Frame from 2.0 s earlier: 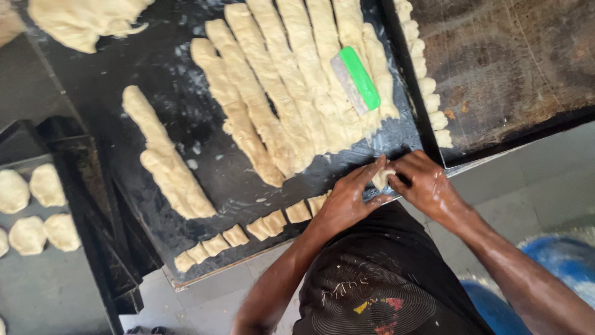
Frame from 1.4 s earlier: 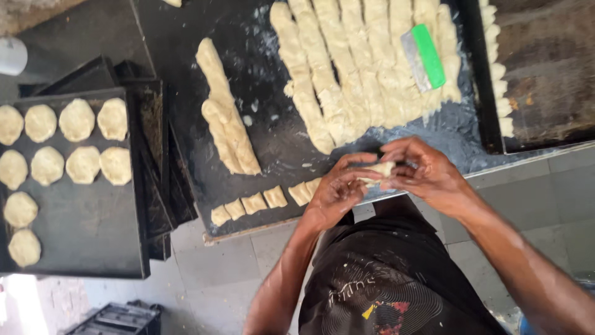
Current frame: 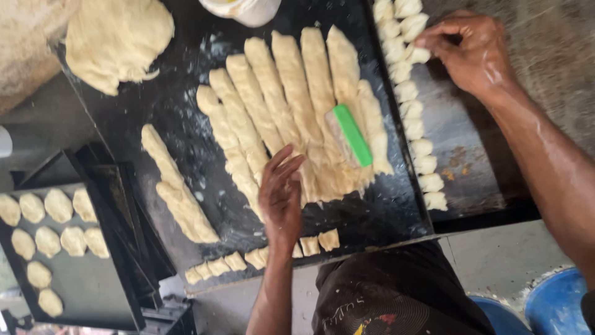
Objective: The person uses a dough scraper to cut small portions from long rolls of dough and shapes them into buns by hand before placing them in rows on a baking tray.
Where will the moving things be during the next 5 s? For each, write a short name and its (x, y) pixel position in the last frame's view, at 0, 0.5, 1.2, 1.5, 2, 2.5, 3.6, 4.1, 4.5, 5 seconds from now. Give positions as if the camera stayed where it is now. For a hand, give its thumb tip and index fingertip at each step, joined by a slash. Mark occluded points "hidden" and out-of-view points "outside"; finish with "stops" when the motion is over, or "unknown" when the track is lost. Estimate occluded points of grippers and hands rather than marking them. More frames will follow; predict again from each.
small dough piece: (418, 54) hidden hidden hidden hidden (424, 69) (424, 69) hidden hidden hidden
small dough piece: (329, 240) (318, 252) (330, 295) (284, 296) (307, 292) (387, 222) hidden hidden hidden hidden
small dough piece: (310, 246) (314, 234) (325, 214) (324, 250) hidden hidden hidden hidden hidden hidden
small dough piece: (296, 249) (296, 249) (296, 249) (296, 249) (296, 249) (296, 249) (276, 228) (274, 245) (283, 250) (291, 257)
left hand: (297, 172)/(300, 157) (311, 251)/(317, 240) (317, 231)/(319, 213) (315, 259)/(317, 233) (327, 264)/(331, 249) (380, 212)/(392, 196) (262, 245)/(269, 226) (256, 259)/(253, 242) (272, 277)/(263, 244) (275, 290)/(276, 273)
right hand: (427, 34)/(425, 38) (334, 261)/(334, 243) (360, 255)/(350, 241) (309, 263)/(305, 250) (340, 261)/(333, 242) (394, 221)/(387, 210) (315, 232)/(321, 208) (276, 207)/(274, 200) (277, 267)/(273, 258) (292, 277)/(283, 258)

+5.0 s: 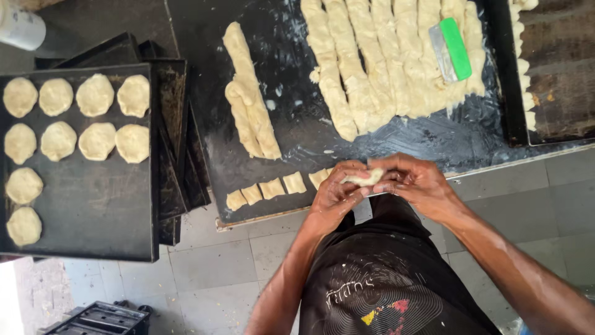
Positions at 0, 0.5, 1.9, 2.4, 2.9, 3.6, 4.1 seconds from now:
small dough piece: (364, 178) (426, 147) hidden hidden hidden hidden hidden
small dough piece: (336, 176) (336, 176) (336, 176) (344, 173) (353, 171) (350, 178) (388, 146)
small dough piece: (319, 178) (319, 178) (314, 173) (314, 126) (344, 160) hidden hidden
left hand: (365, 191)/(368, 172) (400, 162)/(402, 146) (319, 192)/(319, 174) (312, 134)/(308, 120) (344, 165)/(344, 153) (347, 193)/(350, 176) (390, 151)/(388, 135)
right hand: (377, 186)/(371, 163) (424, 157)/(417, 130) (367, 171)/(360, 157) (324, 152)/(322, 145) (366, 173)/(362, 155) (361, 190)/(356, 165) (415, 169)/(407, 150)

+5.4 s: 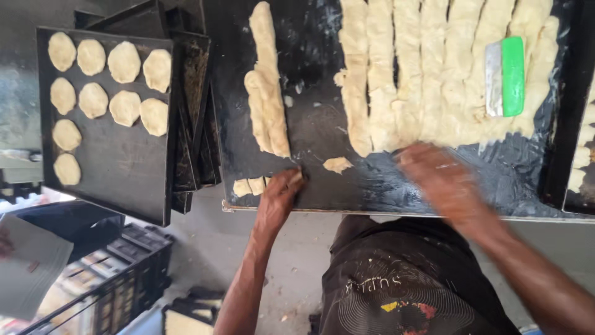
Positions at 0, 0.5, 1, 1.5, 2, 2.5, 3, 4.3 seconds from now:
small dough piece: (296, 175) (323, 150) (341, 198) (368, 204) (510, 184) outside stops
small dough piece: (273, 187) (273, 187) (273, 187) (273, 187) (273, 187) (277, 178) (281, 169) (329, 200)
left hand: (298, 187)/(303, 177) (328, 154)/(324, 135) (343, 206)/(349, 174) (365, 211)/(375, 198) (474, 189)/(490, 174) (336, 149)/(336, 138) (278, 178)/(282, 168) (319, 199)/(332, 183)
right hand: (421, 169)/(413, 160) (354, 183)/(347, 171) (346, 202)/(349, 184) (383, 206)/(383, 187) (497, 194)/(500, 177) (580, 133)/outside (387, 150)/(382, 140) (335, 210)/(330, 197)

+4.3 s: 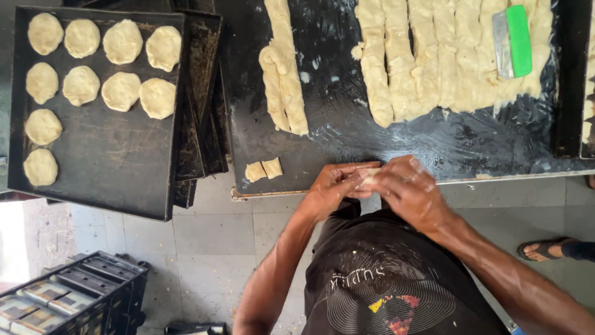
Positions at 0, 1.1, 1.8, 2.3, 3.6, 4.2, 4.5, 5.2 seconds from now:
small dough piece: (368, 177) (544, 129) hidden hidden hidden hidden hidden hidden
small dough piece: (272, 167) (272, 167) (298, 152) (316, 141) (374, 149) (425, 165) (479, 148) outside
left hand: (362, 174)/(372, 158) (549, 130)/(576, 111) (288, 167)/(284, 151) (314, 149)/(313, 132) (374, 165)/(363, 122) (435, 172)/(437, 154) (482, 150)/(490, 138) (311, 139)/(301, 122)
right hand: (376, 187)/(372, 172) (574, 125)/(574, 116) (447, 82)/(442, 72) (428, 119)/(418, 115) (380, 152)/(383, 138) (438, 168)/(434, 152) (491, 173)/(490, 152) outside

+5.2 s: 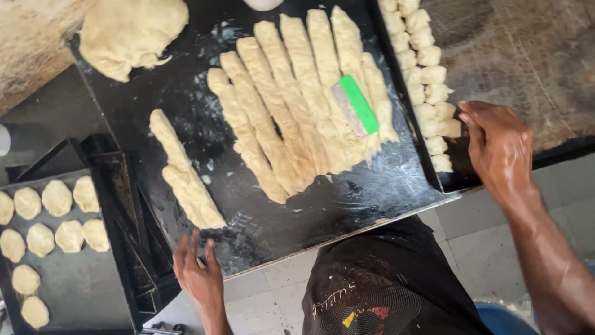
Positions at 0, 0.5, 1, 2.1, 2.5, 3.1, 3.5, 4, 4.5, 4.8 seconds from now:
long dough strip: (244, 137) (244, 137) (244, 137) (244, 137) (244, 137) (244, 137) (244, 137) (246, 141) (251, 184) (301, 225)
small dough piece: (188, 266) (184, 267) (288, 233) (269, 232) (319, 214) (452, 158) hidden hidden hidden hidden
left hand: (209, 242)/(196, 231) (178, 273)/(175, 265) (272, 246)/(276, 234) (256, 249)/(252, 235) (308, 227)/(315, 208) (321, 181)/(330, 170) (246, 237)/(252, 227) (235, 303)/(239, 291) (259, 212)/(215, 173) (260, 247)/(241, 221)
right hand: (465, 115)/(463, 109) (374, 154)/(371, 149) (310, 262)/(306, 252) (263, 314)/(256, 306) (322, 247)/(307, 230) (461, 157)/(463, 152) (375, 123)/(374, 107) (200, 115)/(211, 91) (251, 208)/(253, 174) (333, 254)/(319, 230)

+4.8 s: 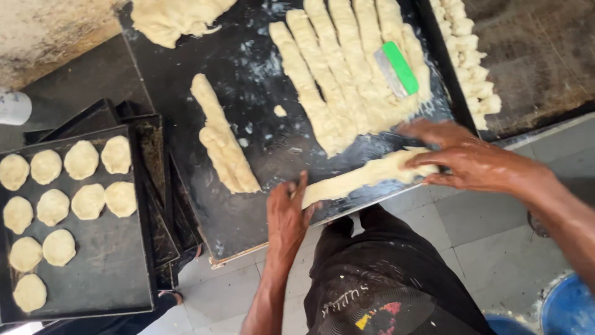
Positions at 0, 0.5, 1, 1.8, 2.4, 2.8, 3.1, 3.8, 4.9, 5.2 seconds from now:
green-handled dough scraper: (396, 70) (396, 70) (396, 70) (396, 70) (396, 70) (396, 70) (396, 70) (396, 70) (255, 189) (279, 184)
large rusty baking tray: (521, 61) (507, 66) (513, 72) (513, 72) (513, 72) (513, 72) (513, 72) (513, 72) hidden hidden
long dough strip: (370, 174) (384, 173) (382, 178) (408, 166) (375, 183) (340, 197) (330, 204) (347, 197) (329, 198) (343, 193)
left hand: (318, 208)/(303, 176) (384, 199)/(353, 161) (438, 165)/(427, 148) (408, 182)/(388, 160) (318, 219)/(308, 203) (272, 244)/(265, 218) (251, 248)/(253, 230) (244, 251)/(236, 230) (241, 242)/(233, 227) (228, 240)/(222, 223)
right hand: (417, 189)/(402, 164) (484, 108)/(494, 107) (454, 160)/(438, 149) (446, 192)/(455, 135) (338, 240)/(342, 184) (279, 278)/(283, 222) (259, 286)/(263, 230) (327, 127)/(342, 94) (240, 213)/(233, 196) (267, 202)/(261, 184)

